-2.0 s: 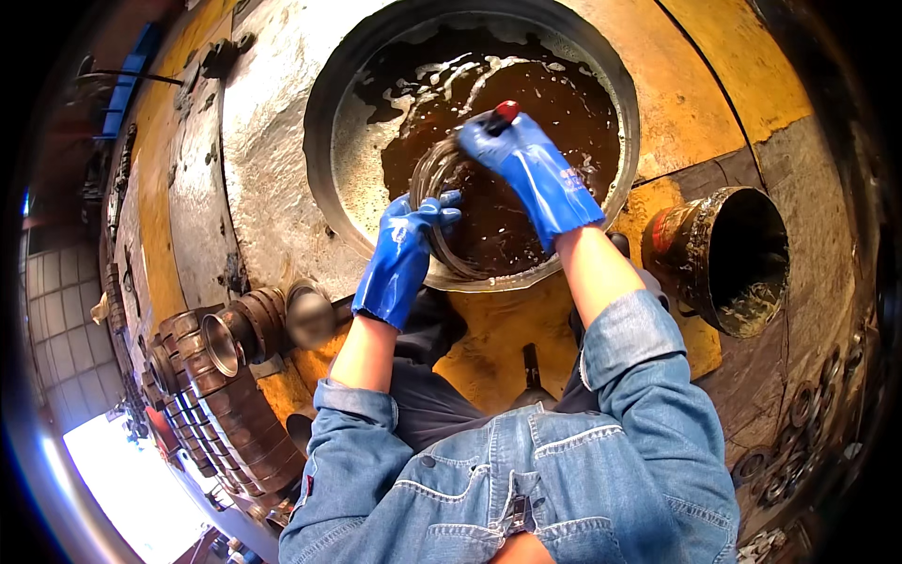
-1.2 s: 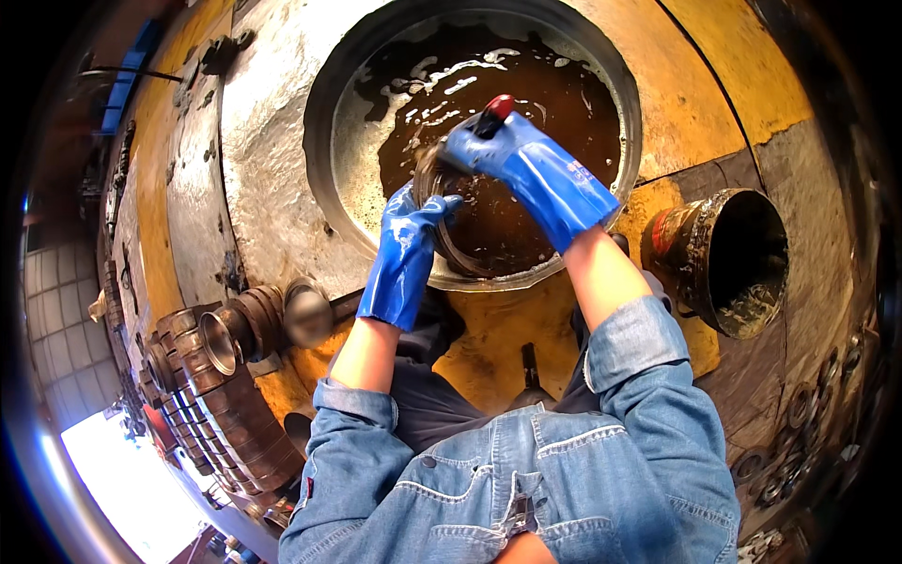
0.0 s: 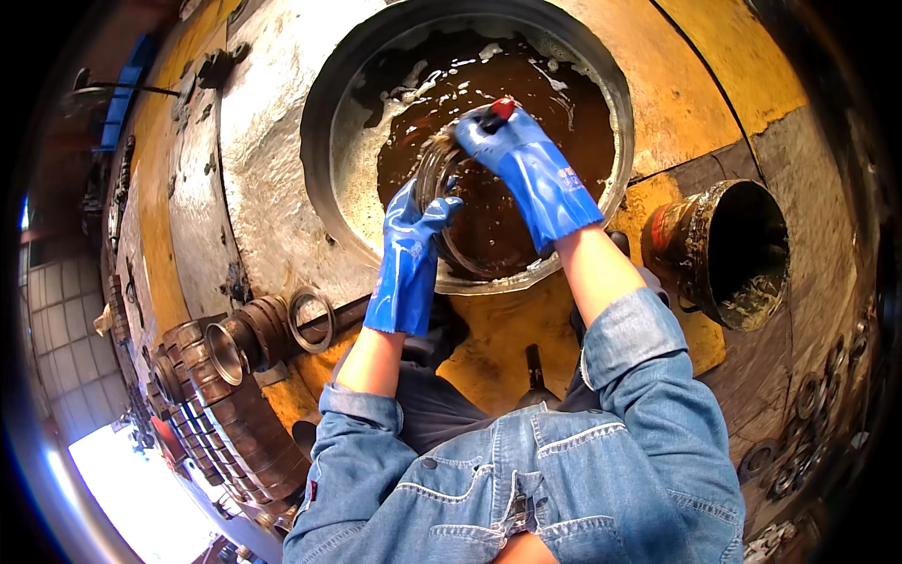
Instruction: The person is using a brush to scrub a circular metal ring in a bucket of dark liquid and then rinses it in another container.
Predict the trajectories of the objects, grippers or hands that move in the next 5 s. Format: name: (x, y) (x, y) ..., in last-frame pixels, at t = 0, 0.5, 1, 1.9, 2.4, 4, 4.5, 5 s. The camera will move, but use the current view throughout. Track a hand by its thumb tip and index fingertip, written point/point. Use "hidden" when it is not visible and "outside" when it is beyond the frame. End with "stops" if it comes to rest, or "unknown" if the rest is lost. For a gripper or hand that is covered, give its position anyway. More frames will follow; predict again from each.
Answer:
bunch of thin metal rings: (462, 209) (452, 210) (444, 210) (451, 202) (449, 206) (464, 209) (440, 215) (446, 212)
scrub brush with red and black handle: (481, 123) (499, 119) (476, 118) (503, 120) (470, 143) (503, 127) (450, 158) (475, 140)
left hand: (450, 199)/(441, 174) (399, 187)/(416, 183) (401, 182)/(408, 180) (411, 184)/(414, 176) (409, 189)/(412, 182) (416, 201)/(437, 198) (423, 207)/(430, 205) (431, 200)/(439, 196)
right hand: (466, 129)/(467, 138) (481, 127)/(487, 131) (450, 133)/(453, 138) (486, 123)/(499, 130) (441, 147)/(452, 153) (453, 148)/(456, 160) (439, 157)/(446, 170) (461, 156)/(475, 160)

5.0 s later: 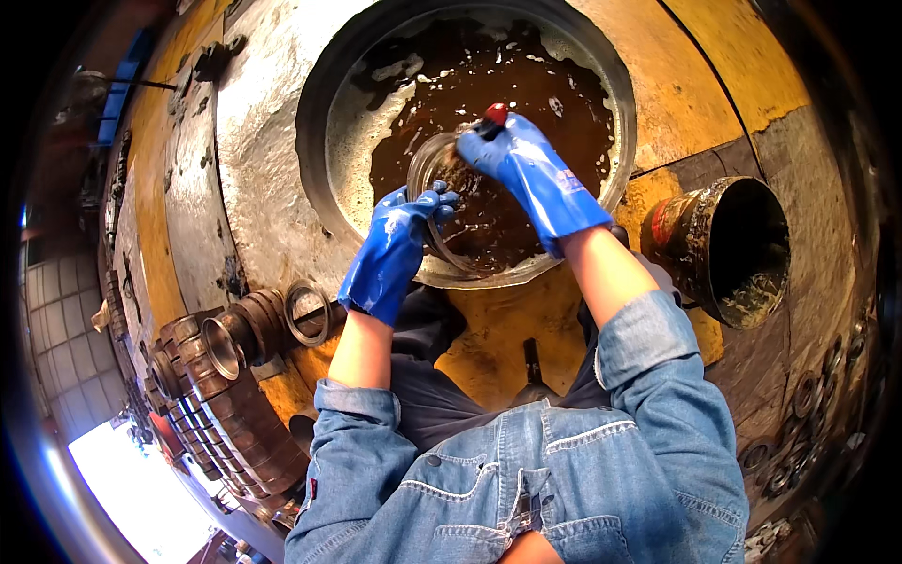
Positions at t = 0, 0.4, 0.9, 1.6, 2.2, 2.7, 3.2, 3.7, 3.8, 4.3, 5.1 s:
bunch of thin metal rings: (451, 202) (446, 204) (473, 201) (456, 201) (446, 200) (464, 193) (506, 178) (448, 206) (454, 206) stops
scrub brush with red and black handle: (482, 130) (475, 133) (526, 116) (535, 110) (496, 107) (524, 108) (568, 115) (437, 147) (461, 129) (496, 107) (477, 119)
left hand: (436, 189)/(444, 185) (430, 197)/(436, 186) (461, 181)/(479, 180) (423, 174)/(442, 175) (431, 187)/(435, 175) (449, 175)/(451, 162) (475, 163)/(486, 146) (422, 176)/(435, 172) (424, 176)/(436, 174) (432, 174)/(442, 166) (438, 182)/(441, 162)
right hand: (467, 145)/(481, 150) (449, 154)/(454, 155) (516, 123)/(530, 132) (517, 111)/(514, 122) (468, 117)/(476, 131) (508, 127)/(517, 133) (569, 124)/(578, 122) (433, 151)/(438, 152) (452, 137)/(455, 136) (465, 121)/(470, 122) (460, 135)/(459, 135)

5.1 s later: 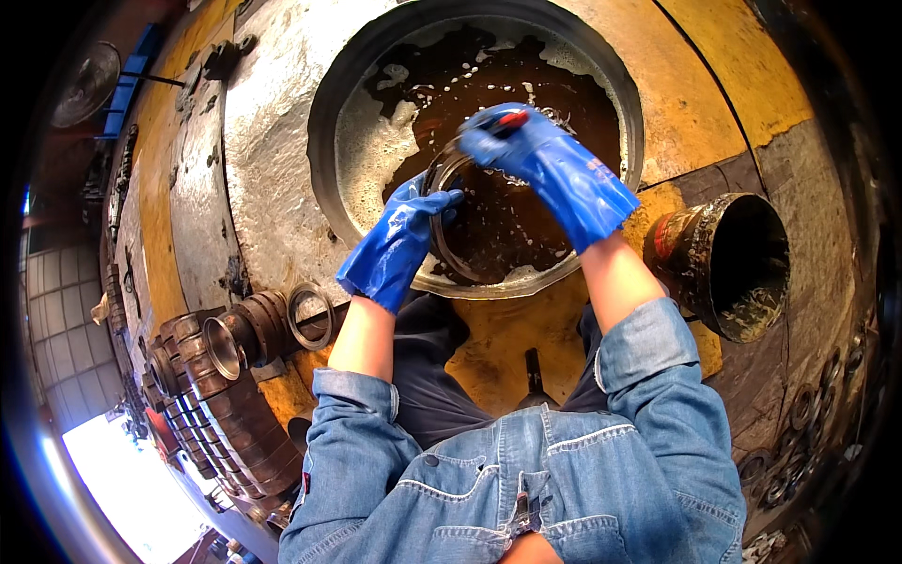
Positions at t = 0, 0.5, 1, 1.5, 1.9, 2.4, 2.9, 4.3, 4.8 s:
bunch of thin metal rings: (465, 210) (461, 220) (464, 217) (476, 211) (474, 212) (493, 200) (470, 208) (461, 212) (461, 212)
scrub brush with red and black handle: (490, 131) (458, 167) (461, 156) (511, 123) (510, 123) (553, 114) (537, 118) (479, 131) (480, 123)
left hand: (449, 192)/(452, 172) (452, 194)/(456, 176) (453, 200)/(458, 174) (460, 203)/(465, 175) (461, 200)/(466, 175) (488, 180)/(500, 175) (447, 191)/(460, 190) (444, 181)/(453, 175) (441, 182)/(445, 172)
right hand: (474, 146)/(472, 147) (439, 173)/(436, 168) (450, 166)/(449, 162) (487, 139)/(488, 140) (495, 136)/(500, 135) (543, 122)/(559, 127) (513, 130)/(516, 135) (459, 136)/(463, 147) (458, 139)/(467, 143)

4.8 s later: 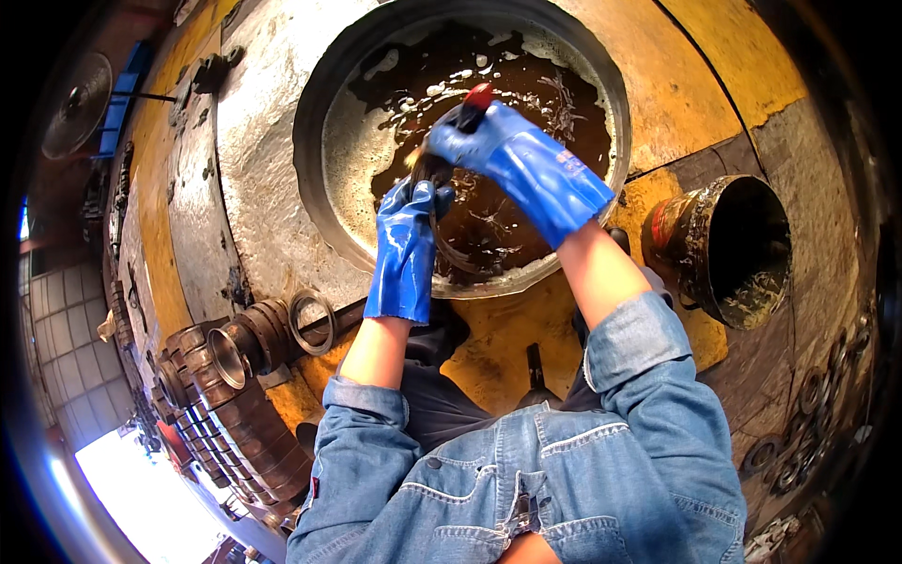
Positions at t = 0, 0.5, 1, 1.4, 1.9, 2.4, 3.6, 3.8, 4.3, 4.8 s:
bunch of thin metal rings: (451, 210) (459, 196) (458, 201) (457, 200) (461, 197) (491, 171) (461, 220) (461, 214) (461, 217) (461, 208)
scrub brush with red and black handle: (462, 120) (527, 106) (497, 103) (490, 105) (535, 105) (570, 101) (455, 132) (513, 118) (474, 122) (505, 111)
left hand: (429, 182)/(433, 171) (437, 181)/(436, 167) (447, 190)/(444, 168) (450, 193)/(448, 171) (456, 192)/(456, 171) (490, 172)/(504, 163) (445, 198)/(449, 179) (437, 184)/(453, 186) (448, 183)/(455, 180) (446, 184)/(451, 174)
right hand: (441, 137)/(452, 141) (492, 128)/(505, 128) (463, 120)/(475, 123) (455, 127)/(462, 130) (517, 107)/(521, 119) (554, 96)/(560, 106) (442, 152)/(452, 160) (500, 126)/(516, 132) (467, 132)/(476, 141) (488, 123)/(497, 137)

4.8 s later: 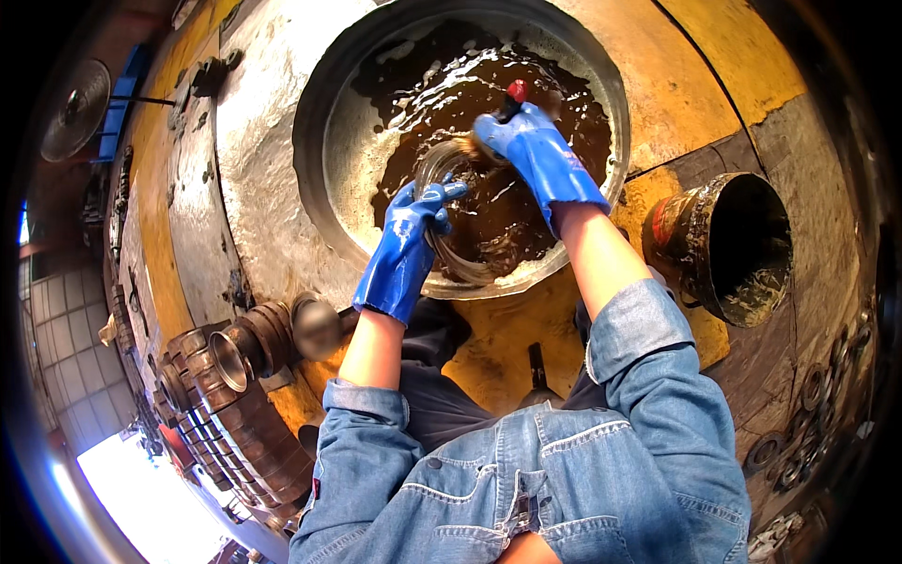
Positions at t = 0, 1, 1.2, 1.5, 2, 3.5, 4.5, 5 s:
bunch of thin metal rings: (458, 210) (460, 215) (469, 212) (477, 210) (456, 214) (462, 214) (497, 142) (452, 208)
scrub brush with red and black handle: (500, 113) (475, 125) (514, 105) (497, 113) (485, 109) (483, 111) (575, 96) (510, 114)
left hand: (443, 187)/(448, 176) (428, 174)/(446, 181) (436, 175)/(450, 179) (443, 174)/(449, 175) (444, 175)/(451, 175) (439, 188)/(444, 179) (503, 193)/(510, 171) (431, 191)/(444, 187)
right hand: (484, 125)/(493, 138) (455, 135)/(465, 156) (482, 127)/(491, 141) (476, 126)/(477, 139) (471, 120)/(478, 129) (472, 135)/(488, 143) (564, 94)/(574, 104) (489, 125)/(499, 143)

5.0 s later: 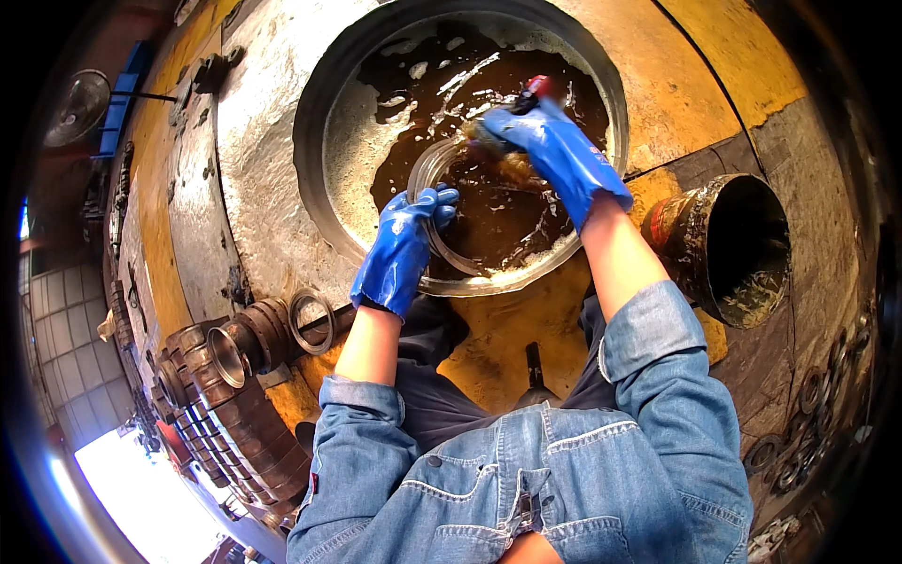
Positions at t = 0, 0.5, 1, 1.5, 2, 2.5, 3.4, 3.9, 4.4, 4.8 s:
bunch of thin metal rings: (454, 204) (456, 206) (469, 201) (467, 205) (469, 201) (489, 157) (459, 197) (453, 202) (480, 137) (455, 203)
scrub brush with red and black handle: (513, 111) (490, 110) (527, 113) (484, 120) (512, 108) (558, 97) (517, 105) (514, 111) (583, 81) (527, 100)
left hand: (433, 187)/(446, 184) (445, 191)/(452, 179) (454, 192)/(457, 176) (462, 195)/(465, 171) (465, 195)/(467, 172) (480, 173)/(489, 159) (444, 182)/(449, 173) (450, 187)/(454, 172) (487, 179)/(494, 159) (426, 186)/(440, 182)
right hand: (491, 122)/(501, 140) (461, 131)/(467, 141) (512, 122)/(523, 130) (464, 135)/(464, 129) (495, 114)/(495, 129) (546, 99)/(556, 107) (487, 118)/(494, 129) (505, 121)/(510, 129) (582, 82)/(580, 90) (492, 107)/(495, 119)

